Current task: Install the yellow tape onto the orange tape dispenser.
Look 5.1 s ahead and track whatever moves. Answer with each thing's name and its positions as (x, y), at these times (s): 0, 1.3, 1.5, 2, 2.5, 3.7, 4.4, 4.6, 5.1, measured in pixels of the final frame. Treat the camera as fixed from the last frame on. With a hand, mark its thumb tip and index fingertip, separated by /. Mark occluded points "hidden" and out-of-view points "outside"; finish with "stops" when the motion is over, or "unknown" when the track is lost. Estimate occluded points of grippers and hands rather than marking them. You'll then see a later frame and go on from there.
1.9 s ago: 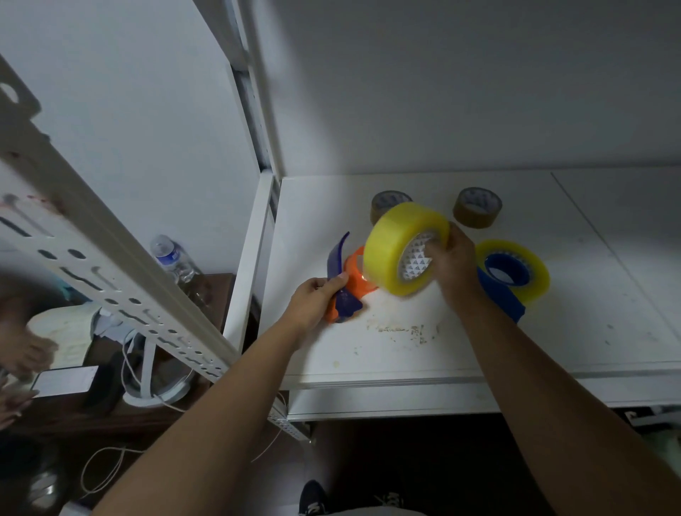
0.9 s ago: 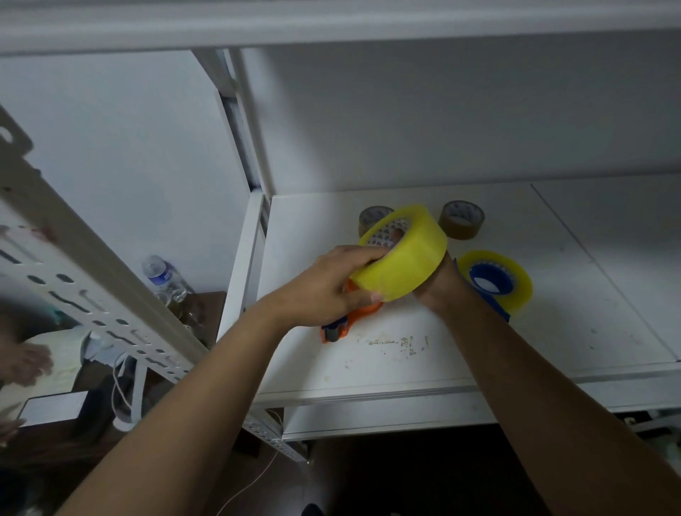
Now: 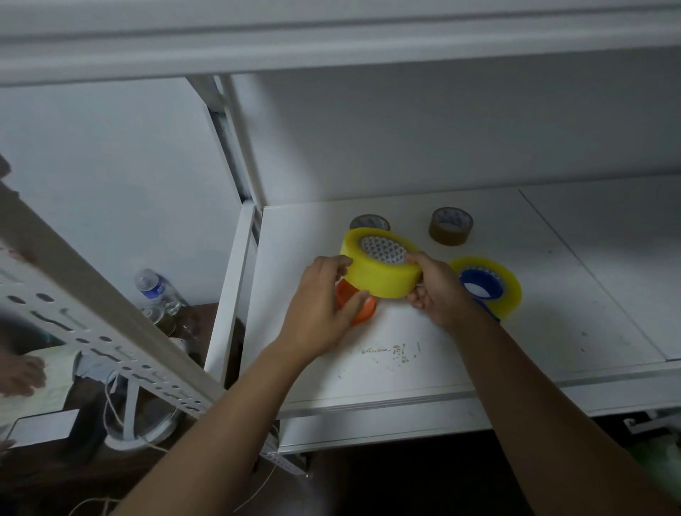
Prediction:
yellow tape roll: (381, 262) (391, 247) (382, 262) (360, 280) (361, 286) (354, 287) (357, 288) (356, 289) (355, 298)
orange tape dispenser with dark blue guard: (355, 304) (355, 304) (355, 304) (355, 304) (355, 304) (355, 304) (355, 304) (355, 304) (318, 317)
left hand: (366, 293)/(350, 261) (342, 284)/(342, 287) (339, 292)/(337, 288) (331, 310)/(324, 319) (337, 317)/(329, 309) (318, 306)/(317, 315) (334, 316)/(342, 321) (342, 323)/(349, 326) (345, 357)/(345, 361)
right hand: (405, 257)/(399, 267) (397, 249)/(401, 256) (388, 261)/(393, 267) (367, 284)/(372, 280) (364, 292)/(373, 286) (360, 284)/(369, 289) (366, 286)/(371, 291) (366, 288)/(369, 292) (359, 299)/(380, 265)

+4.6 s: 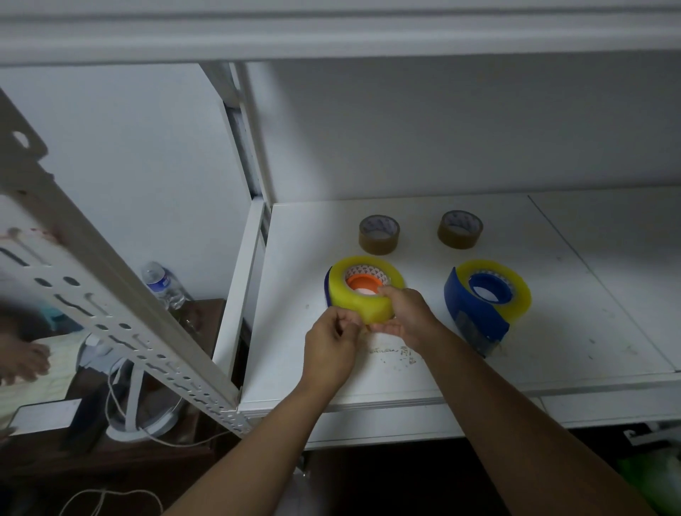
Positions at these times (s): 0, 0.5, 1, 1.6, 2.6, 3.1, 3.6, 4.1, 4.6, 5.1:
left hand: (352, 321)/(359, 324) (353, 355)/(353, 359) (333, 322)/(335, 322) (332, 328)/(337, 325) (325, 326)/(329, 324) (330, 322)/(329, 328) (330, 321)/(326, 328) (335, 327)/(332, 326) (334, 326)/(334, 330) (331, 320)/(329, 337)
right hand: (375, 288)/(378, 292) (368, 298)/(390, 266) (355, 306)/(370, 295) (351, 324)/(372, 300) (349, 313)/(373, 290) (348, 314)/(374, 292) (346, 316)/(371, 291) (352, 320)/(350, 304) (355, 312)/(355, 318) (349, 309)/(355, 314)

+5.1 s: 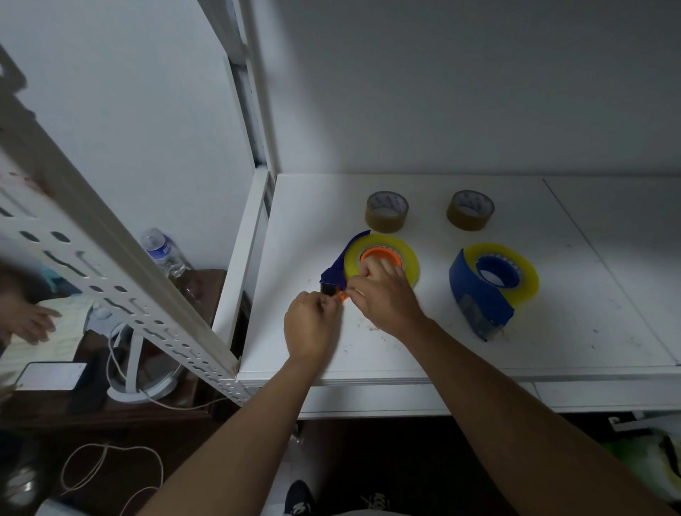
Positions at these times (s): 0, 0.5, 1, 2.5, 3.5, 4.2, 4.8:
yellow tape roll: (381, 265) (383, 266) (384, 266) (384, 270) (384, 321) (384, 329) (394, 340)
orange tape dispenser with dark blue guard: (350, 271) (347, 266) (348, 264) (341, 266) (364, 293) (367, 295) (374, 305)
left hand: (333, 296)/(330, 312) (327, 289)/(325, 299) (334, 284)/(331, 293) (327, 283)/(319, 291) (324, 284)/(324, 286) (325, 285)/(331, 282) (310, 267)/(315, 267)
right hand: (352, 286)/(358, 291) (349, 283)/(356, 284) (347, 279)/(351, 277) (338, 278)/(332, 248) (345, 263)/(360, 288) (343, 270)/(357, 293) (353, 283)/(361, 300)

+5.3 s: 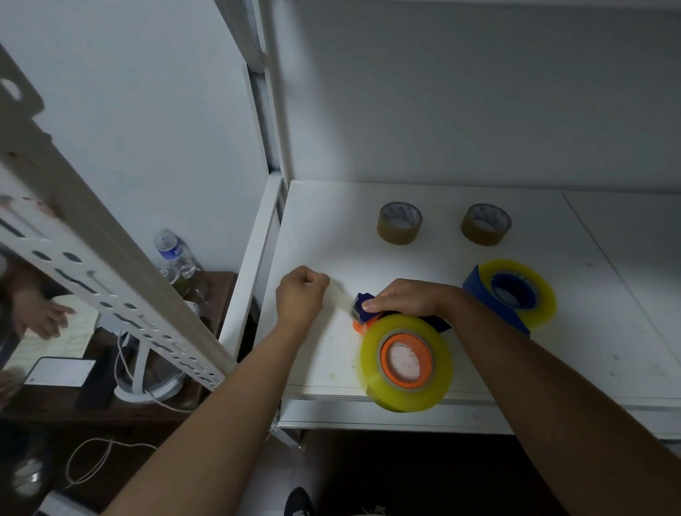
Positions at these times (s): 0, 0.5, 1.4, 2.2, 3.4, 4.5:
yellow tape roll: (405, 362) (410, 368) (408, 371) (413, 328) (411, 285) (413, 288)
orange tape dispenser with dark blue guard: (384, 323) (387, 329) (387, 330) (373, 306) (387, 303) (393, 310)
left hand: (320, 277)/(319, 288) (296, 272)/(303, 273) (306, 267)/(309, 264) (286, 269)/(291, 271) (331, 291)/(337, 289) (356, 296)/(366, 295)
right hand: (362, 303)/(371, 317) (365, 309)/(376, 324) (361, 334)/(384, 327) (376, 351)/(385, 296) (408, 306)/(402, 304) (399, 299)/(405, 312)

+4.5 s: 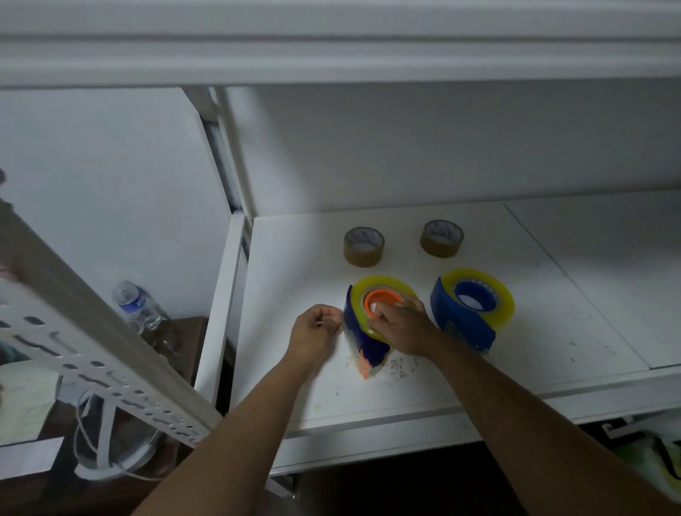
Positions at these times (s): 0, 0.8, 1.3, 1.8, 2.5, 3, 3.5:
left hand: (331, 322)/(340, 320) (342, 314)/(362, 321) (358, 304)/(377, 315) (362, 300)/(383, 312) (362, 299)/(373, 308) (362, 321)/(368, 327) (361, 323)/(361, 329)
right hand: (372, 319)/(380, 331) (372, 317)/(382, 327) (371, 316)/(380, 329) (372, 314)/(379, 330) (371, 315)/(378, 328) (394, 312)/(411, 299) (441, 301)/(452, 304)

